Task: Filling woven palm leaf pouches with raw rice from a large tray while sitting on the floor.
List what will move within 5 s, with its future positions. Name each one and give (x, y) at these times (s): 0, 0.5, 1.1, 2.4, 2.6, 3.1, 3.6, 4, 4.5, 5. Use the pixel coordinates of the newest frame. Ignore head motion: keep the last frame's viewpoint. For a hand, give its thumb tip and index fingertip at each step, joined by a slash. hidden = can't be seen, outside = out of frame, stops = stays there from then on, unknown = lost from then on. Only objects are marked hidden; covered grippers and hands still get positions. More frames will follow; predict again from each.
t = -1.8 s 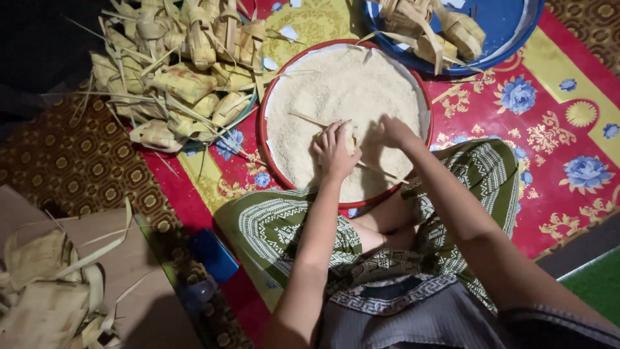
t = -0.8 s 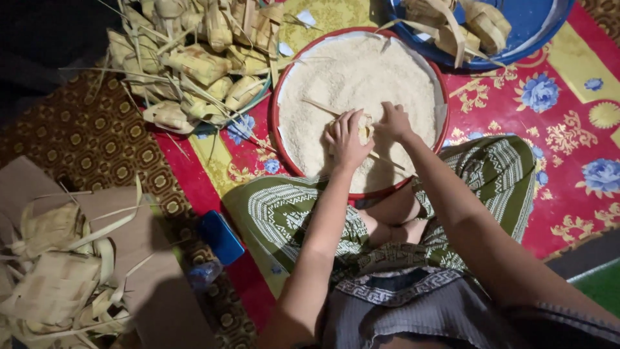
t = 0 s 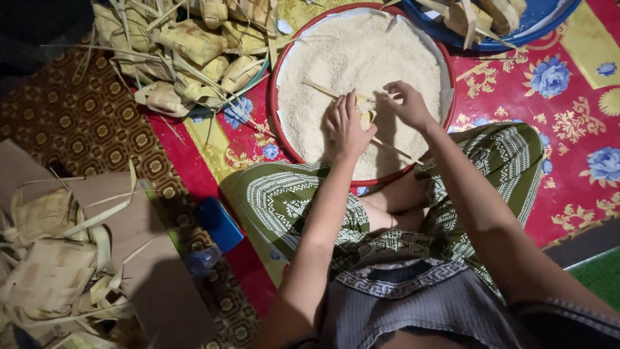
left hand: (371, 127)/(356, 90) (369, 127)/(364, 94) (372, 121)/(361, 100) (365, 131)/(362, 101) (371, 129)/(362, 100) (361, 134)/(363, 101) (377, 128)/(364, 100) (367, 119)/(360, 101) (365, 129)/(366, 100) (359, 136)/(360, 103)
right hand: (386, 101)/(383, 87) (375, 109)/(370, 102) (373, 116)/(367, 103) (377, 73)/(376, 78) (370, 100)/(379, 88) (392, 69)/(382, 75) (374, 111)/(390, 116) (382, 75)/(380, 76) (371, 105)/(376, 93) (374, 79)/(368, 81)

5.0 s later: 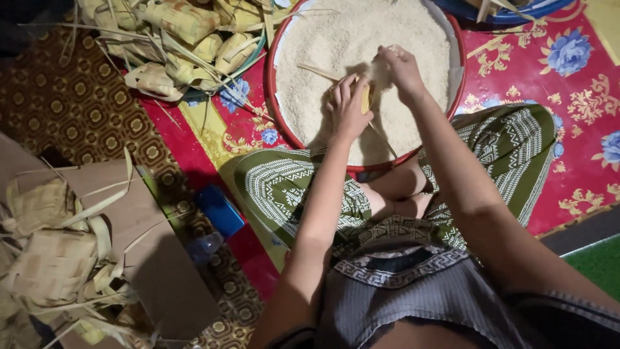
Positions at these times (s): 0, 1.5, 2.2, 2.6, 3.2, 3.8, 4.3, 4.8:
left hand: (367, 114)/(368, 79) (379, 102)/(374, 78) (377, 106)/(373, 79) (377, 102)/(374, 79) (377, 105)/(373, 78) (371, 107)/(370, 77) (379, 102)/(373, 76) (366, 107)/(365, 76)
right hand: (384, 52)/(377, 54) (378, 84)/(386, 73) (399, 84)/(408, 79) (390, 83)/(401, 93) (372, 74)/(371, 51) (403, 45)/(394, 52) (389, 82)/(397, 77) (388, 47)/(379, 55)

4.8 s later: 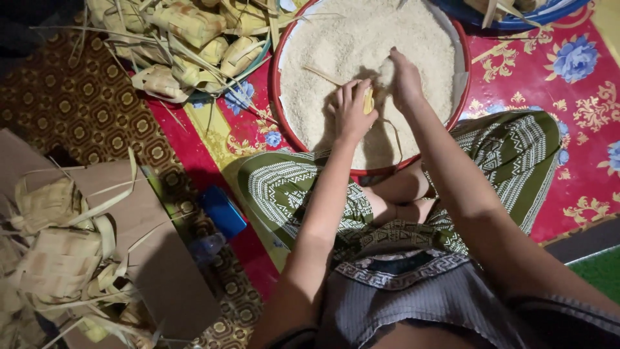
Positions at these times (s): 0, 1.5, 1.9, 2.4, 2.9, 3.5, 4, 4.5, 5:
woven palm leaf pouch: (362, 99) (360, 86) (361, 90) (361, 88) (358, 92) (361, 96) (366, 103) (355, 110) (352, 107)
left hand: (372, 112)/(371, 81) (377, 97)/(363, 70) (371, 102)/(367, 72) (378, 101)/(365, 72) (375, 103)/(363, 74) (382, 108)/(364, 79) (377, 120)/(365, 75) (372, 117)/(364, 85) (373, 117)/(363, 90)
right hand: (395, 53)/(386, 60) (400, 96)/(405, 96) (417, 80)/(418, 77) (413, 99)/(409, 95) (396, 109)/(403, 111) (416, 112)/(417, 111) (418, 118)/(420, 119) (386, 109)/(400, 87) (389, 98)/(388, 99)

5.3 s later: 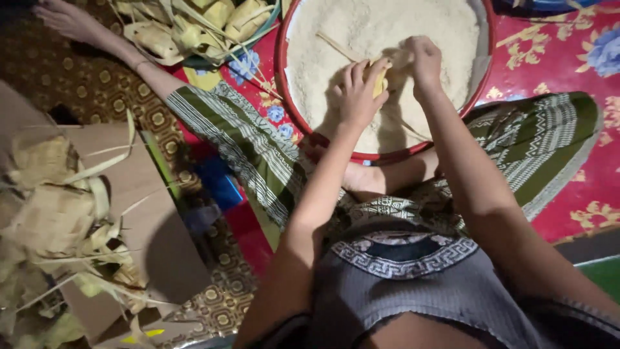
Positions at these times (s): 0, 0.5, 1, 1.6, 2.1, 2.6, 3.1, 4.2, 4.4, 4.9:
woven palm leaf pouch: (371, 80) (375, 85) (376, 87) (374, 89) (375, 88) (375, 89) (361, 91) (377, 84) (373, 81) (371, 83)
left hand: (389, 90)/(387, 58) (393, 94)/(390, 66) (395, 98)/(391, 71) (392, 99)/(388, 71) (390, 99)/(390, 74) (390, 100)/(389, 74) (373, 96)/(361, 78) (392, 96)/(392, 64) (389, 98)/(391, 61) (393, 91)/(390, 58)
right hand: (414, 40)/(405, 39) (413, 57)/(412, 62) (394, 60)/(402, 45) (422, 43)/(412, 51) (422, 48)/(408, 56) (393, 73)/(395, 59) (373, 73)/(372, 66) (424, 53)/(422, 52) (433, 33)/(413, 36) (398, 72)/(408, 56)

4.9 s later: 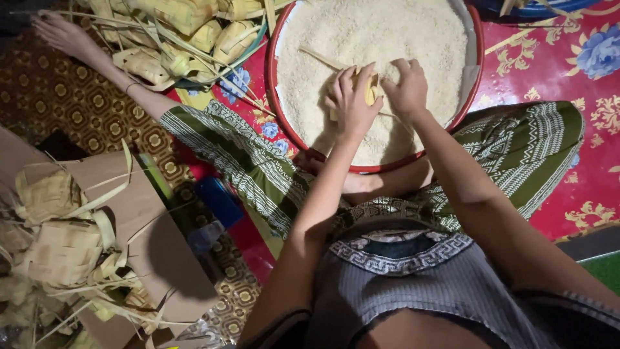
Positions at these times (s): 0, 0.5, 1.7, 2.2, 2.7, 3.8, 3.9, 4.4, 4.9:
left hand: (380, 98)/(374, 66) (377, 104)/(375, 67) (379, 102)/(374, 66) (380, 99)/(375, 67) (379, 98)/(368, 64) (376, 102)/(369, 69) (376, 103)/(369, 70) (374, 110)/(368, 72) (384, 106)/(371, 68)
right hand: (383, 80)/(392, 64) (392, 50)/(395, 54) (394, 58)/(387, 65) (384, 80)/(402, 84) (387, 39)/(387, 32) (388, 75)/(394, 76) (396, 65)/(396, 71) (381, 83)/(377, 53) (373, 103)/(378, 72)

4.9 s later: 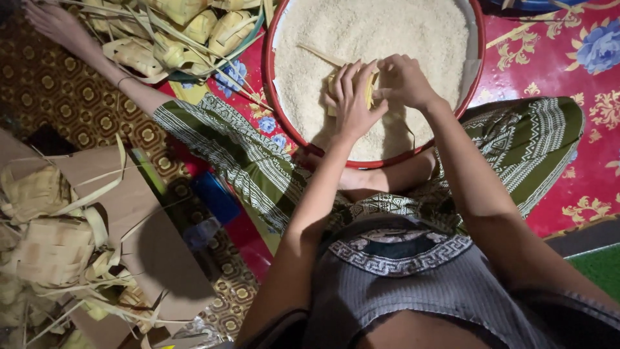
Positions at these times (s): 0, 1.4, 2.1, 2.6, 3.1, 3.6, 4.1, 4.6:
left hand: (386, 101)/(374, 62) (377, 92)/(374, 69) (377, 95)/(375, 73) (377, 96)/(375, 72) (379, 95)/(376, 71) stops
right hand: (375, 98)/(381, 66) (401, 47)/(400, 47) (398, 49)/(395, 47) (418, 41)/(403, 49) (392, 70)/(403, 69) (405, 49)/(405, 46) (417, 51)/(406, 58) (392, 61)/(401, 45)

